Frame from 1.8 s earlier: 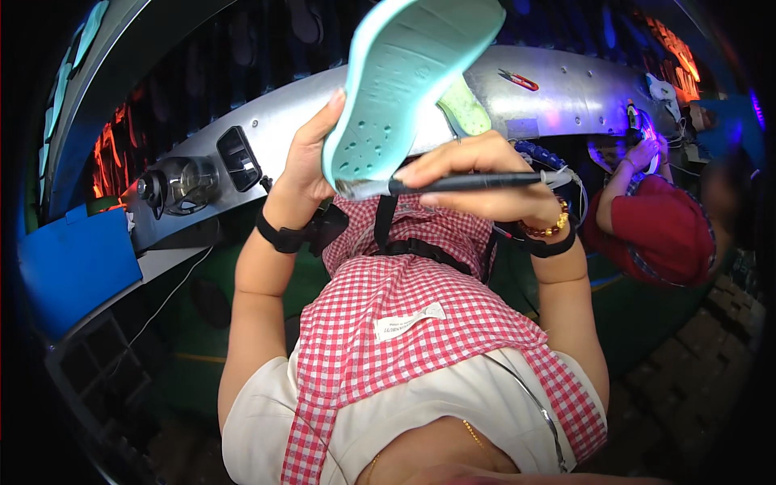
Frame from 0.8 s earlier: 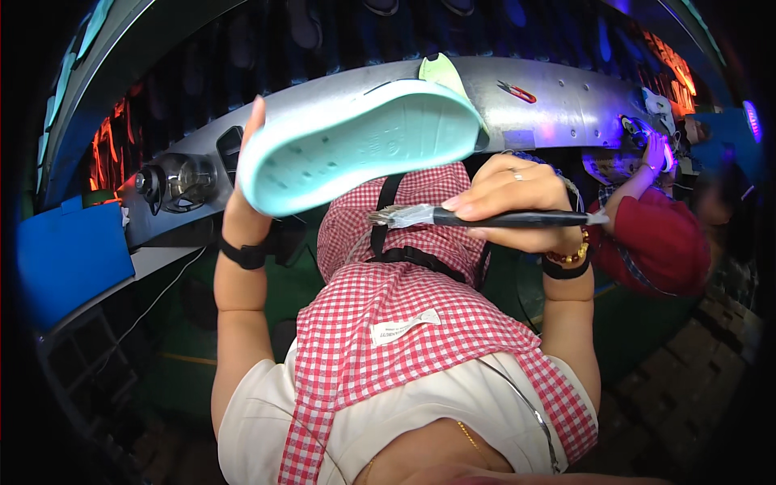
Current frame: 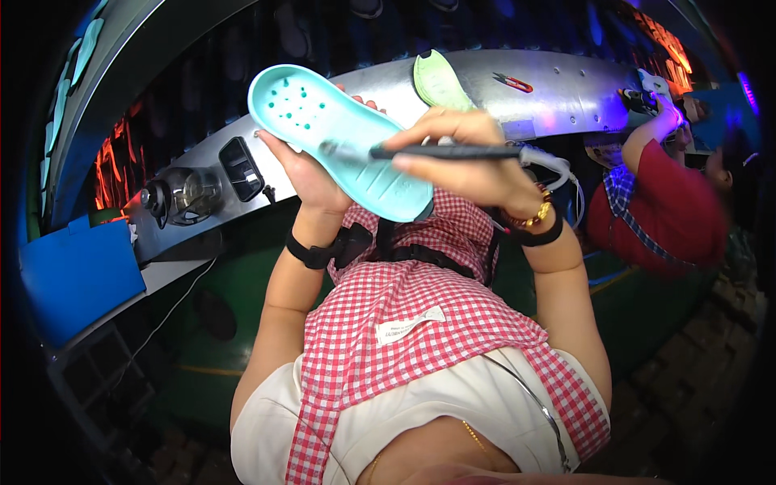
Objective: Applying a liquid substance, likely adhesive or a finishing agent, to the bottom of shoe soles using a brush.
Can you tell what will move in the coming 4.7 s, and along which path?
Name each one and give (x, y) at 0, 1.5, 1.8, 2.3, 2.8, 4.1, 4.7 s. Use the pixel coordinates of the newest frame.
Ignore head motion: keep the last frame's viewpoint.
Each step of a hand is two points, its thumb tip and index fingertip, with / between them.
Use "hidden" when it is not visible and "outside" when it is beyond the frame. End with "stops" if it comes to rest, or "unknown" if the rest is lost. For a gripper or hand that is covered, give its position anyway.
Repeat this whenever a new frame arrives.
black-handled glue brush with feed tube: (424, 152) (430, 174) (440, 193) (471, 184) (457, 169) (382, 172) (420, 92)
turquoise shoe sole: (342, 141) (336, 85) (410, 116) (394, 158) (383, 148) (362, 118) (363, 116)
left hand: (259, 133)/(334, 88) (272, 104)/(325, 72) (344, 106)/(383, 108) (357, 133)/(381, 139) (348, 129)/(373, 132) (314, 119)/(355, 114) (326, 119)/(368, 110)
right hand: (411, 169)/(399, 148) (424, 192)/(410, 171) (438, 211)/(420, 198) (468, 198)/(447, 191) (451, 179)/(436, 170) (412, 206)/(399, 192) (407, 95)/(400, 78)

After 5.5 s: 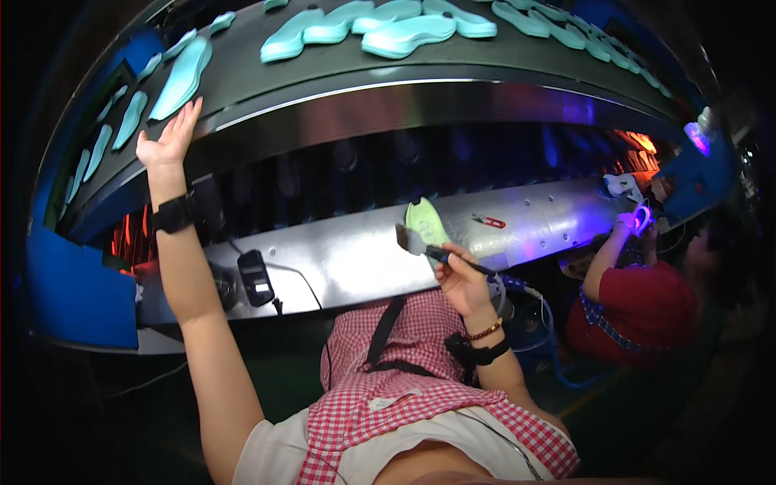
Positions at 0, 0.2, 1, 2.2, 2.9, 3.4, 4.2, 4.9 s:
black-handled glue brush with feed tube: (443, 255) (458, 258) (464, 263) (464, 266) (471, 264) (468, 248) (396, 266) (408, 254)
turquoise shoe sole: (291, 35) (291, 35) (291, 35) (363, 2) (304, 71) (347, 266) (374, 276) (367, 275)
left hand: (146, 122)/(180, 99) (236, 37)/(251, 38) (416, 27)/(380, 26) (399, 26)/(380, 22) (271, 71)/(271, 63) (313, 261)/(350, 264) (334, 256)/(373, 244) (323, 251)/(377, 241)
right hand: (454, 260)/(446, 248) (465, 261)/(458, 249) (468, 264)/(462, 255) (469, 267)/(463, 259) (467, 267)/(466, 258) (470, 251)/(469, 241) (378, 272)/(377, 259) (403, 261)/(399, 250)

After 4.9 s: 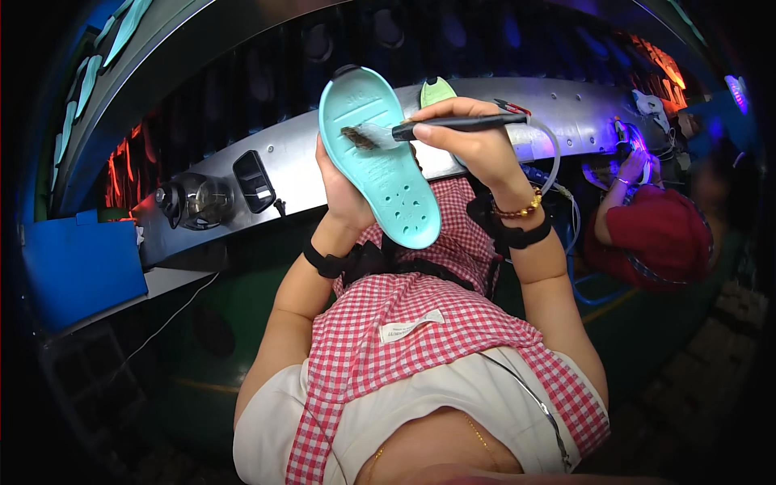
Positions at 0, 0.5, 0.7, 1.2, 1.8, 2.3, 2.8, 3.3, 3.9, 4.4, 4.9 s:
black-handled glue brush with feed tube: (430, 126) (443, 169) (441, 184) (421, 155) (449, 184) (464, 182) (436, 165) (428, 162) (424, 166) (418, 188) (437, 207)
turquoise shoe sole: (377, 158) (318, 136) (313, 133) (333, 92) (409, 159) (378, 172) (357, 169) (349, 160) (319, 130) (334, 103) (352, 108)
left hand: (320, 134)/(388, 117) (252, 152)/(323, 96) (240, 149)/(309, 88) (280, 139)/(334, 101) (361, 152)/(389, 159) (311, 164)/(350, 168) (298, 141)/(362, 114) (275, 150)/(346, 111) (239, 138)/(311, 86) (280, 129)/(332, 89) (293, 106)/(349, 86)
right hand: (425, 136)/(418, 121) (423, 181)/(411, 163) (431, 195)/(418, 180) (427, 153)/(415, 143) (439, 205)/(423, 188) (453, 199)/(441, 187) (425, 175)/(420, 159) (413, 179)/(408, 159) (430, 170)/(417, 155) (410, 200)/(395, 183) (432, 229)/(416, 209)

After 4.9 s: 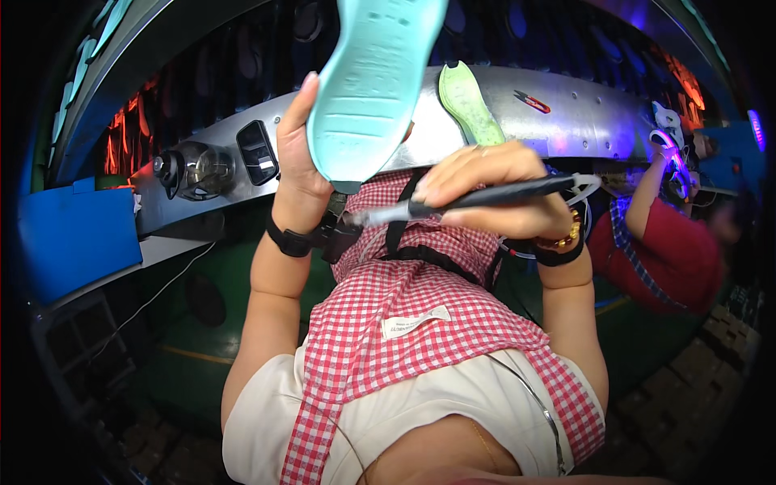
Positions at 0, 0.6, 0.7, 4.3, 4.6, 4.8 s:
black-handled glue brush with feed tube: (458, 201) (493, 178) (491, 180) (485, 129) stops
turquoise shoe sole: (373, 82) (419, 144) (411, 138) hidden hidden hidden
left hand: (307, 76)/(371, 59) (386, 120)/(407, 128) (384, 119)/(404, 124) unknown
right hand: (450, 224)/(436, 201) (491, 194)/(474, 184) (494, 193)/(481, 180) (485, 125)/(477, 120) stops

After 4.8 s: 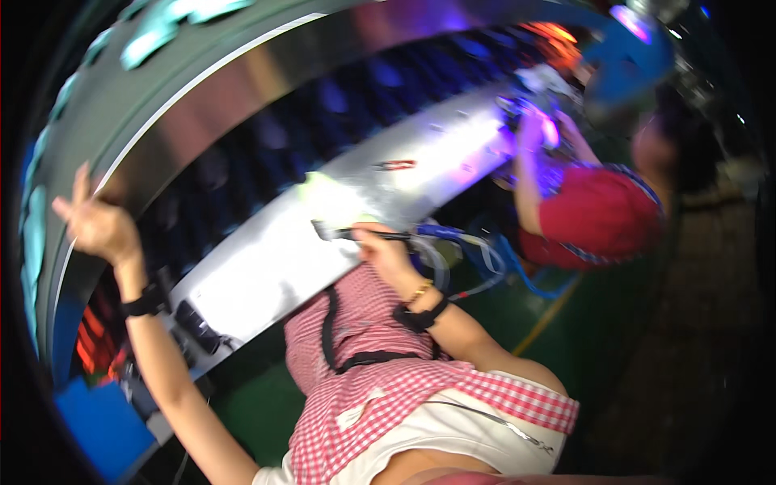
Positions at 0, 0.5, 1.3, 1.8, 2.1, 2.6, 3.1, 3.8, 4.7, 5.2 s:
black-handled glue brush with feed tube: (361, 234) (365, 231) (367, 225) (292, 239) (295, 297) (300, 305) (321, 329) (329, 334) (358, 337) (325, 326)
turquoise shoe sole: (148, 39) (144, 28) (242, 278) (285, 281) (260, 278) (268, 296) (216, 305) (235, 282) (289, 317) (247, 318)
left hand: (85, 197)/(92, 173) (141, 53)/(126, 31) (222, 307)/(245, 274) (234, 286)/(273, 247) (219, 289)/(247, 252) (215, 299)/(246, 260) (178, 341)/(193, 273) (208, 322)/(242, 275) (240, 330)/(269, 315) (188, 320)/(223, 274)
right hand: (361, 234)/(355, 229) (360, 236)/(354, 223) (366, 226)/(360, 218) (286, 248)/(278, 239) (293, 309)/(283, 297) (292, 316)/(278, 309) (312, 332)/(295, 325) (323, 346)/(306, 336) (355, 340)/(335, 341) (335, 336)/(317, 324)

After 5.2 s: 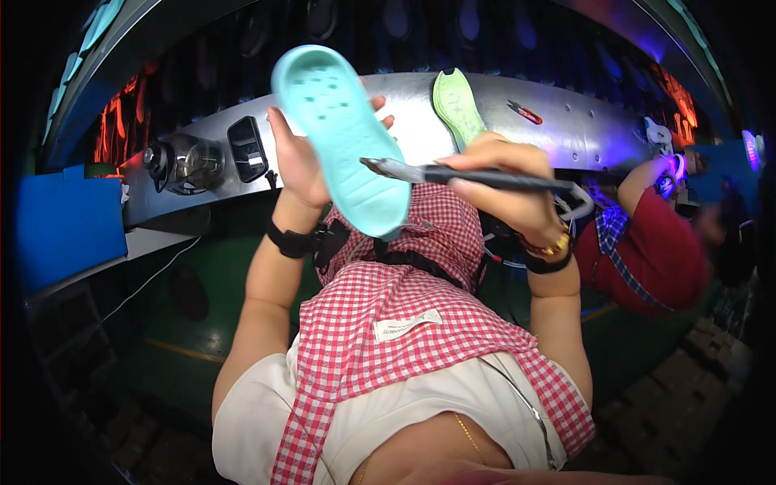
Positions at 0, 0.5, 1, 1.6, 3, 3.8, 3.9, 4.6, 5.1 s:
black-handled glue brush with feed tube: (461, 177) (448, 210) (438, 185) (443, 185) (453, 191) (440, 163) (441, 155) (460, 96) (512, 132)
turquoise shoe sole: (342, 141) (339, 135) (321, 116) (347, 91) (413, 141) (403, 118) (407, 116) (377, 119) (198, 11)
left hand: (274, 107)/(351, 82) (260, 122)/(321, 84) (230, 117)/(301, 65) (286, 109)/(348, 70) (371, 104)/(395, 123) (343, 101)/(379, 108) (348, 100)/(387, 106) (345, 115)/(377, 114) (140, 53)/(193, 15)
right hand: (461, 194)/(455, 170) (431, 204)/(423, 187) (437, 197)/(427, 177) (426, 185)/(417, 164) (453, 212)/(436, 200) (442, 173)/(429, 157) (436, 165)/(424, 150) (441, 94)/(441, 83) (527, 140)/(519, 119)

